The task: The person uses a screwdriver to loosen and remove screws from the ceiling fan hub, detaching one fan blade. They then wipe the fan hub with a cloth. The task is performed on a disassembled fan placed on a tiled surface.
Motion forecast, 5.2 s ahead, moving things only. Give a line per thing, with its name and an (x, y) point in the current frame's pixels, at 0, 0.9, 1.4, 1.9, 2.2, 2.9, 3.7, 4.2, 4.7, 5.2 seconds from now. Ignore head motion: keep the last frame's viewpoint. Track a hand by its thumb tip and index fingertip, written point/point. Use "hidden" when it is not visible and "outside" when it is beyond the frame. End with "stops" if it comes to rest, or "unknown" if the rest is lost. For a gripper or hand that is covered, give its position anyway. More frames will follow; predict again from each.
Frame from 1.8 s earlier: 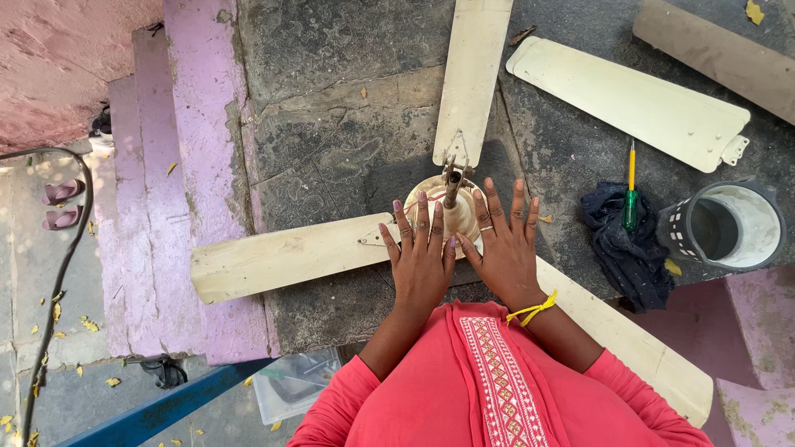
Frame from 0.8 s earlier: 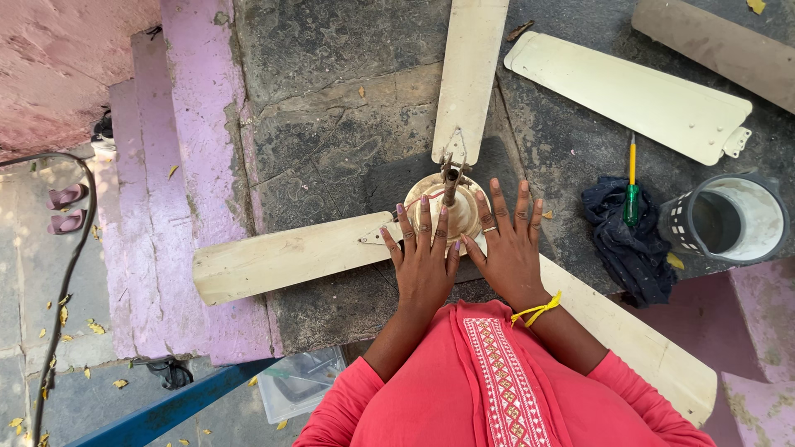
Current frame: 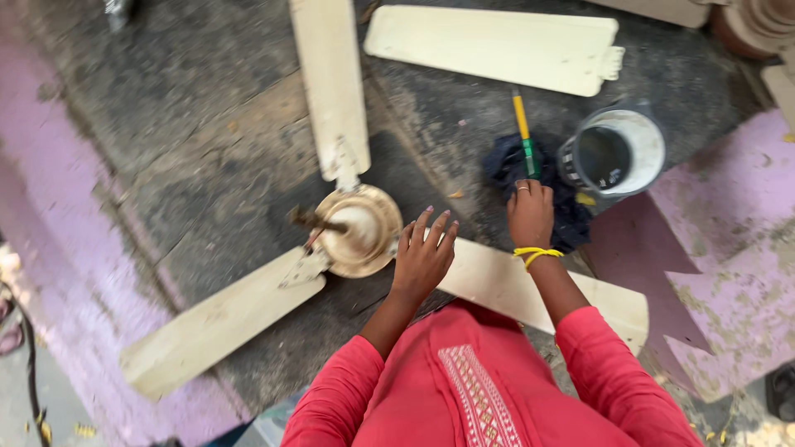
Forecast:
green and yellow screwdriver: (527, 142) (544, 168) (464, 295) (376, 322) (359, 298) (360, 295) (332, 302) (328, 297) (344, 300) (344, 295)
left hand: (449, 242)/(451, 224) (520, 179)/(507, 164) (454, 285)/(468, 279) (385, 305)/(382, 298) (384, 271)/(378, 262) (387, 270)/(383, 261) (387, 270)/(382, 261) (387, 271)/(381, 263) (393, 273)/(390, 260) (397, 271)/(389, 264)
right hand: (513, 195)/(518, 183) (547, 195)/(553, 192) (468, 319)/(469, 296) (420, 316)/(421, 298) (403, 284)/(402, 270) (401, 283)/(404, 267) (386, 285)/(367, 274) (377, 280)/(363, 264) (384, 292)/(373, 276) (381, 290)/(378, 269)

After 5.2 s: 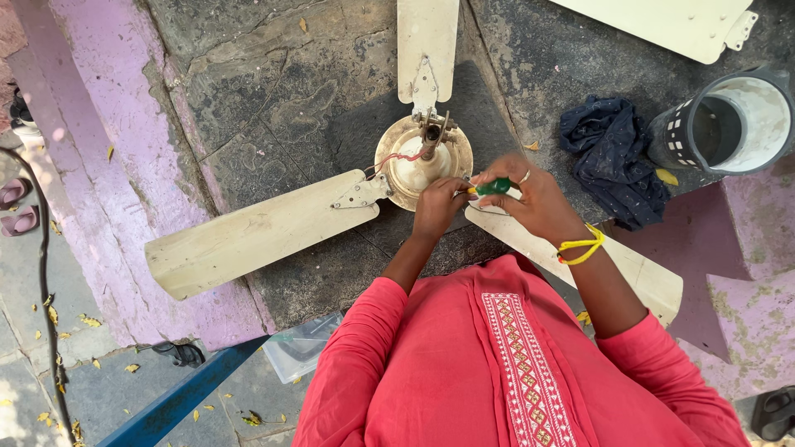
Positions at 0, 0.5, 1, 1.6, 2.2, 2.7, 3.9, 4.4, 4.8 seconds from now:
right hand: (481, 205)/(488, 181) (487, 209)/(469, 188) (482, 203)/(493, 178) (479, 204)/(489, 179) (489, 194)/(492, 174) (496, 193)/(498, 169) (502, 197)/(507, 181) (494, 211)/(512, 189) (499, 209)/(506, 199)

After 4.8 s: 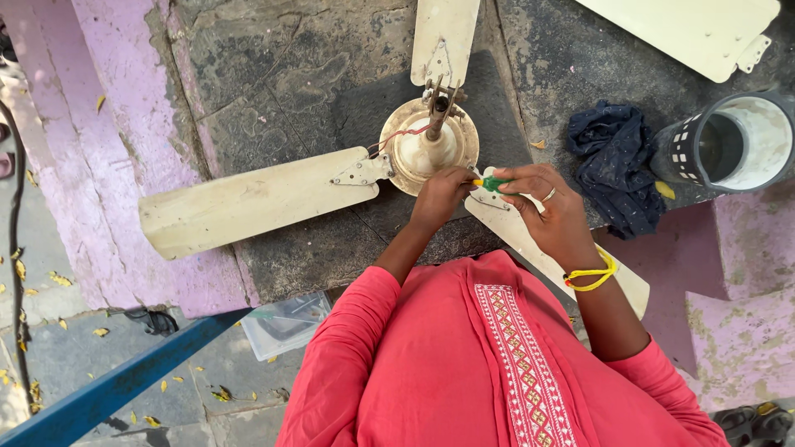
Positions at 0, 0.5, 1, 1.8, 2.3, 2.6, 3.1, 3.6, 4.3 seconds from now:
green and yellow screwdriver: (488, 183) (488, 180) (486, 177) (491, 180) (508, 176) (503, 181) (488, 183) (487, 198) (502, 188)
left hand: (475, 189)/(472, 179) (476, 189)/(471, 181) (473, 187)/(470, 177) (476, 190)/(472, 179) (461, 190)/(463, 177) (455, 192)/(464, 180) (460, 190)/(464, 181) (460, 189)/(461, 181) (460, 199)/(468, 185)
right hand: (500, 199)/(508, 189) (504, 187)/(512, 177) (507, 185)/(512, 169) (499, 188)/(509, 171) (521, 180)/(529, 160) (513, 190)/(527, 167) (513, 195)/(515, 175) (472, 209)/(484, 190) (500, 199)/(516, 181)

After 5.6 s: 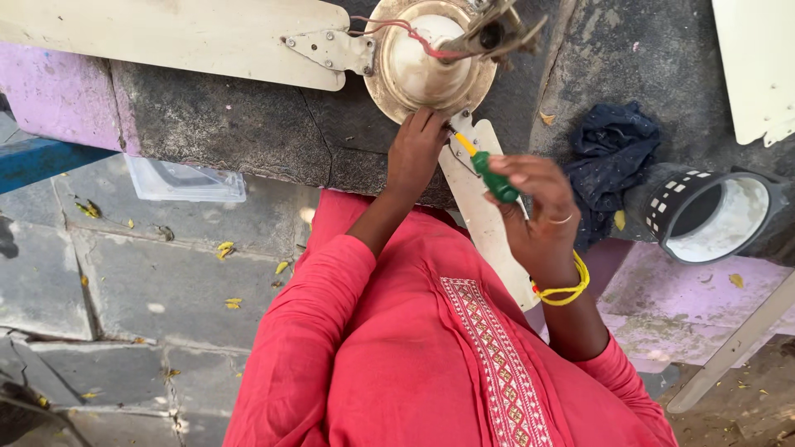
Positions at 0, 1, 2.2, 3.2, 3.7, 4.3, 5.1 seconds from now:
green and yellow screwdriver: (482, 163) (489, 160) (496, 171) (525, 163) (530, 171) (517, 177) (520, 166)
small dark screw: hidden hidden (462, 134) (458, 127) (410, 148) (410, 141) (411, 131)
left hand: (445, 133)/(444, 114) (448, 135)/(447, 123) (453, 144)/(455, 130) (456, 142)/(455, 129) (409, 153)/(407, 145) (428, 151)/(418, 138) (483, 141)/(490, 123)
right hand: (482, 192)/(509, 175) (493, 203)/(517, 188) (495, 233)/(505, 217) (527, 182)/(550, 180) (546, 185)/(560, 189) (536, 182)/(548, 187) (523, 200)/(559, 188)

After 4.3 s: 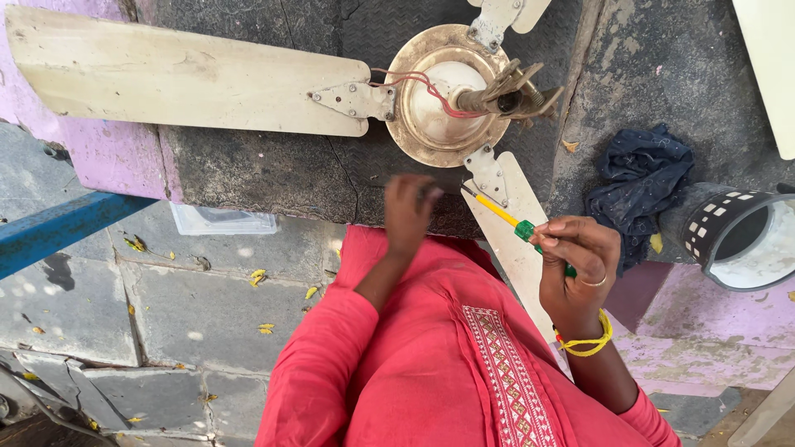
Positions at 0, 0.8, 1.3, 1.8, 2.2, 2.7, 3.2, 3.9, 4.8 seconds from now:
green and yellow screwdriver: (522, 228) (527, 215) (550, 198) (548, 198) (546, 198) (521, 189) (528, 191) (530, 185) (535, 194)
left hand: (440, 190)/(429, 178) (492, 183)/(498, 166) (483, 164)/(478, 148) (483, 159)/(479, 146) (484, 159)/(481, 146) (489, 165)/(492, 149) (489, 163)/(490, 143) (488, 161)/(497, 147) (489, 160)/(483, 153)
right hand: (542, 233)/(552, 241) (531, 247)/(565, 238) (560, 228)/(593, 217) (558, 229)/(594, 217) (555, 229)/(596, 217) (533, 222)/(536, 208) (537, 223)/(563, 209) (550, 218)/(549, 207) (537, 231)/(570, 215)

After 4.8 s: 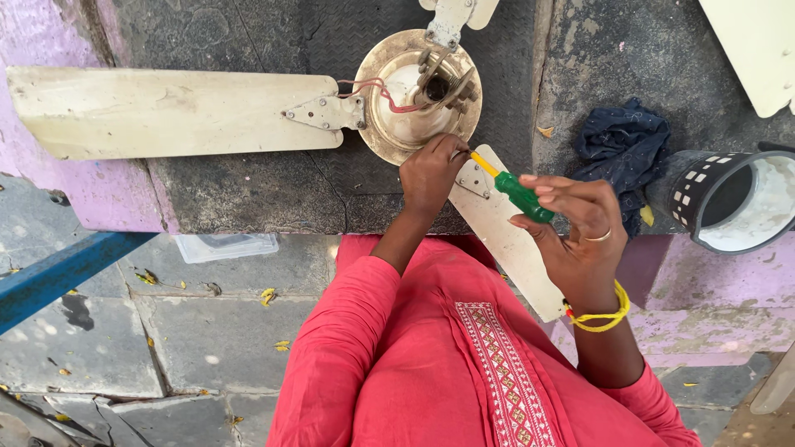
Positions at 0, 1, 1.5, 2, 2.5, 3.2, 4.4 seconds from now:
green and yellow screwdriver: (506, 183) (496, 181) (495, 179) (494, 182) (519, 179) (537, 194) (491, 214)
cream fan blade with metal bracket: (508, 228) (508, 228) (508, 228) (508, 228) (512, 225) (509, 232) (525, 237)
small dark screw: (467, 150) (467, 150) (462, 148) (461, 151) (465, 151) (453, 160) (408, 177)
left hand: (468, 154)/(461, 148) (468, 150)/(465, 145) (464, 149)/(456, 139) (462, 156)/(454, 133) (455, 155)/(460, 143) (450, 165)/(454, 145) (417, 183)/(406, 168)
right hand: (513, 219)/(541, 200) (508, 217)/(536, 211) (501, 220)/(529, 212) (499, 221)/(521, 213) (535, 206)/(561, 202) (579, 213)/(630, 215) (501, 242)/(532, 242)

